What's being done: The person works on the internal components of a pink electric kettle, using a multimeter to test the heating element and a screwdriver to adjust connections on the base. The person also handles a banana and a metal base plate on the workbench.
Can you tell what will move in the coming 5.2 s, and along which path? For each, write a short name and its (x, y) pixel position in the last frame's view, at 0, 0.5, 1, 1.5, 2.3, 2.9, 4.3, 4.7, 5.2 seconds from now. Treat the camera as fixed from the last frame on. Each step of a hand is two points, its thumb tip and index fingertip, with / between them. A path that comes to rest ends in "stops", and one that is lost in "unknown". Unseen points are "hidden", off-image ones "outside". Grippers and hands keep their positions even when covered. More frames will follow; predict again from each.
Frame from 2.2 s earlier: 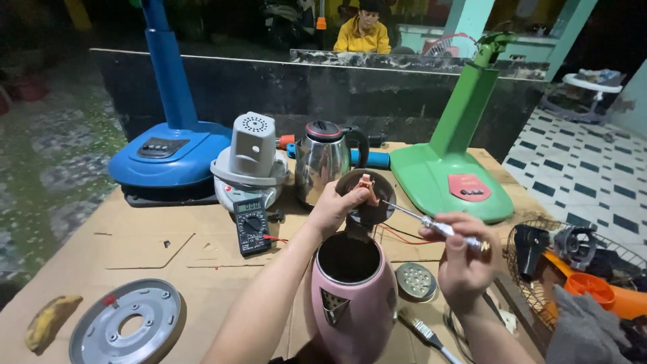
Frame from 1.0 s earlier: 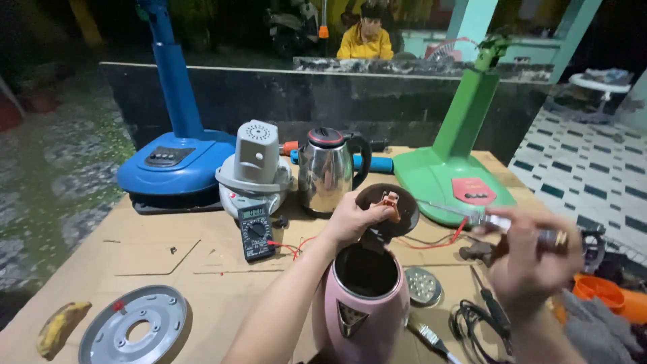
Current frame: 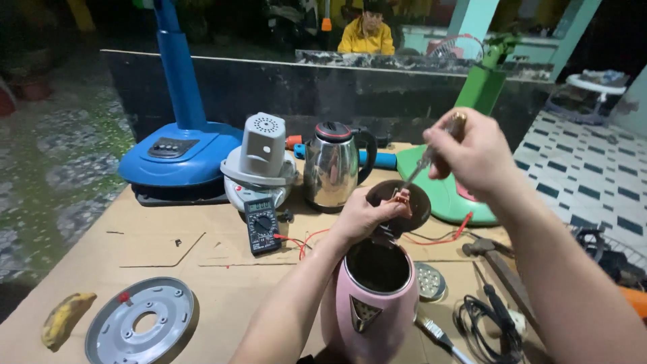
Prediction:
pink electric kettle: (372, 297) (373, 297) (372, 292) (374, 290) (374, 294) (373, 295) (383, 252) (376, 252) (370, 249)
clear-handled tester screwdriver: (429, 157) (429, 166) (431, 166) (429, 166) (425, 156) (413, 177) (489, 243) (436, 234) (397, 225)
left hand: (410, 210)/(406, 199) (409, 210)/(405, 199) (403, 204)/(405, 196) (408, 207)/(404, 203) (399, 203)/(399, 193) (403, 214)/(402, 194) (397, 179)/(390, 171) (389, 174)/(381, 164) (383, 166)/(374, 161)
right hand: (429, 135)/(427, 144) (431, 142)/(431, 148) (432, 148)/(435, 155) (434, 142)/(439, 150) (426, 124)/(430, 132) (405, 164)/(407, 171) (492, 244)/(484, 237) (434, 242)/(438, 235) (391, 235)/(393, 232)

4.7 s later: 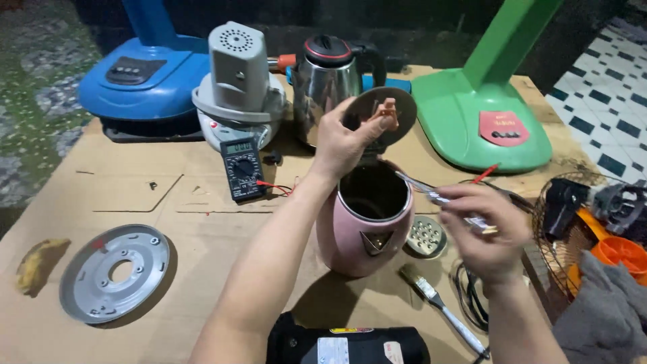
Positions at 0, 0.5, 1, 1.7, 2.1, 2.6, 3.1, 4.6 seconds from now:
pink electric kettle: (366, 218) (360, 214) (361, 215) (351, 211) (362, 208) (360, 212) stops
clear-handled tester screwdriver: (445, 202) (388, 187) (377, 178) (350, 161) (385, 148) (356, 155) (386, 149) (339, 150)
left hand: (391, 120)/(384, 104) (385, 107)/(374, 99) (393, 111)/(385, 97) (399, 111)/(398, 102) stops
right hand: (440, 212)/(447, 205) (386, 202)/(389, 199) (378, 202)/(376, 195) (367, 254)/(372, 195) (433, 157)/(424, 155) (384, 188)/(391, 182) (425, 147)/(425, 163) (385, 168)/(398, 188)

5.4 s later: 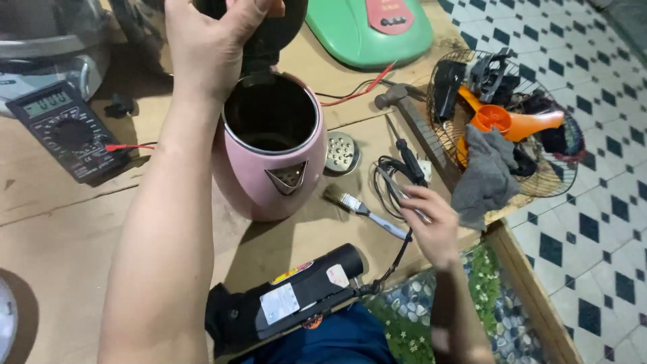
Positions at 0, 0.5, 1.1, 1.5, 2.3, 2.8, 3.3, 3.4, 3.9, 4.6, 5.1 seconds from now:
pink electric kettle: (269, 145) (268, 147) (270, 153) (264, 156) (255, 157) (267, 155) (272, 150) (271, 151) (268, 150) (274, 159) (277, 159)
clear-handled tester screwdriver: (402, 196) (372, 196) (376, 201) stops
black-handled screwdriver: (406, 154) (406, 154) (439, 148) (426, 151) (311, 105) (323, 90) (319, 98) (314, 96) (309, 92) (349, 68) (363, 29)
left hand: outside/(264, 2) outside outside outside outside outside outside outside outside outside outside
right hand: (401, 208)/(400, 201) (380, 209)/(380, 204) (443, 152)/(452, 145) (427, 135)/(430, 135) (305, 154)/(306, 111) (334, 118)/(332, 114) (332, 141)/(324, 132) (335, 144)/(313, 129) (324, 147)/(307, 132) (350, 88)/(346, 80) (373, 11)/outside

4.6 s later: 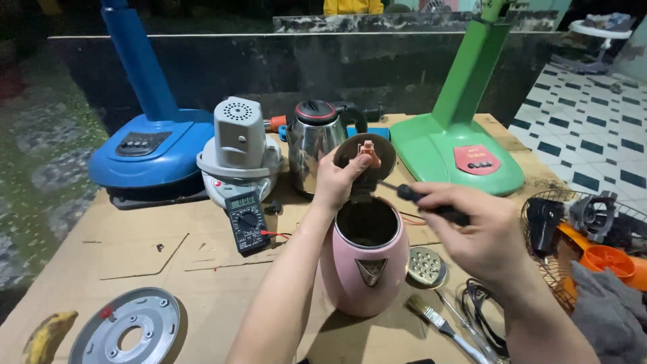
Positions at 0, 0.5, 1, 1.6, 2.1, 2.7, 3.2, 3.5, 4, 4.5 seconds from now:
black-handled screwdriver: (423, 199) (438, 177) (417, 172) (415, 171) (371, 209) (376, 219) (411, 203) (406, 207) (409, 201) (402, 215)
left hand: (376, 150)/(368, 146) (382, 156)/(374, 147) (378, 155)/(371, 146) (368, 156)/(362, 146) (354, 152)/(349, 147) (367, 147)/(363, 141) (383, 151)/(376, 142) (381, 151)/(374, 142) (379, 155)/(378, 146) (379, 156)/(382, 147)
right hand: (421, 210)/(417, 205) (442, 169)/(453, 163) (405, 167)/(414, 159) (411, 163)/(415, 160) (355, 215)/(358, 203) (376, 242)/(368, 236) (399, 214)/(407, 196) (400, 213)/(392, 214) (405, 213)/(406, 200) (406, 229)/(397, 216)

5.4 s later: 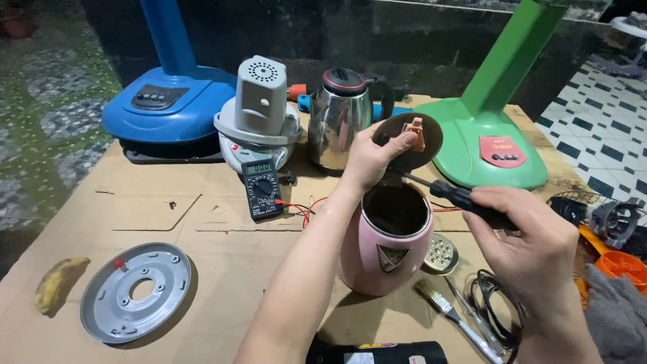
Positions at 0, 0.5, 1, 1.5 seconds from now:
black-handled screwdriver: (457, 196) (463, 210) (447, 205) (454, 207)
right hand: (467, 207)/(475, 198) (473, 232)/(458, 196) (448, 219)/(447, 191) (457, 223)/(455, 193)

